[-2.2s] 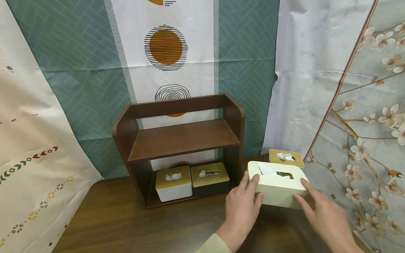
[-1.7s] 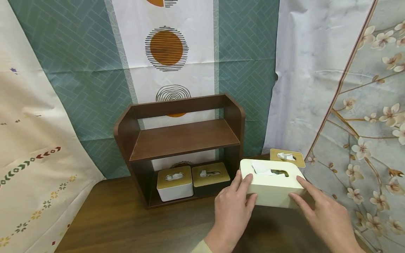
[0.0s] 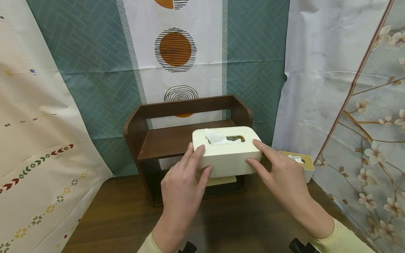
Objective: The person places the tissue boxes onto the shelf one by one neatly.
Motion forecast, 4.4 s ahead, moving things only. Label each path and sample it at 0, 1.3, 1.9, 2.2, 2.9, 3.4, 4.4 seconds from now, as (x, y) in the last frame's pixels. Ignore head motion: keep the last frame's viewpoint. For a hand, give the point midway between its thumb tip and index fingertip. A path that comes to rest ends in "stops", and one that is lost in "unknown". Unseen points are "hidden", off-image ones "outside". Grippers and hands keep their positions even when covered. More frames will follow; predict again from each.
large cream tissue box: (227, 151) (212, 130) stops
left hand: (206, 158) (193, 133) (190, 135) (191, 140) (192, 139) (191, 141) (208, 165)
right hand: (249, 152) (228, 126) (229, 128) (231, 133) (231, 132) (233, 135) (250, 161)

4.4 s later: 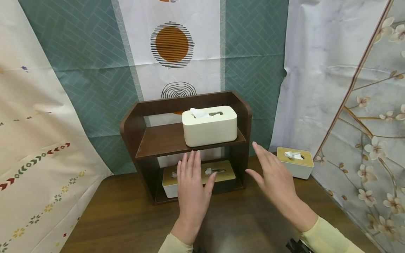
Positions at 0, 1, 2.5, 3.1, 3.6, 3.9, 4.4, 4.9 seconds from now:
left hand: (206, 163) (242, 180) (270, 183) (270, 180) (270, 176) stops
right hand: (248, 159) (268, 175) (291, 178) (295, 178) (295, 173) stops

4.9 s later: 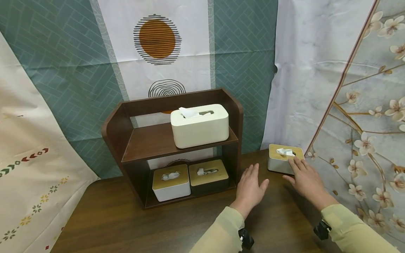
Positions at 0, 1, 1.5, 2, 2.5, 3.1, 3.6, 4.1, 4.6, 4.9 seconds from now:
grey tissue box with wooden lid: (285, 159) (285, 161) (283, 166) (279, 174) (278, 176) (278, 176) (278, 178) (279, 180) (278, 183) (274, 186)
right hand: (285, 169) (285, 169) (284, 175) (281, 185) (287, 182) (288, 181) (289, 181) (291, 181) (290, 183) (288, 185)

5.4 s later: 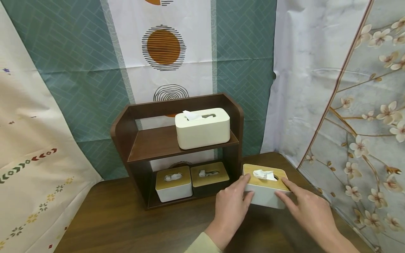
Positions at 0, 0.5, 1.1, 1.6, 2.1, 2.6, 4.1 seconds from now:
grey tissue box with wooden lid: (265, 186) (253, 187) (228, 185) (205, 183) (184, 180) (155, 167) (153, 140)
left hand: (252, 184) (238, 187) (212, 187) (188, 188) (164, 186) (133, 176) (132, 146)
right hand: (279, 186) (267, 188) (241, 184) (218, 181) (197, 177) (170, 163) (171, 142)

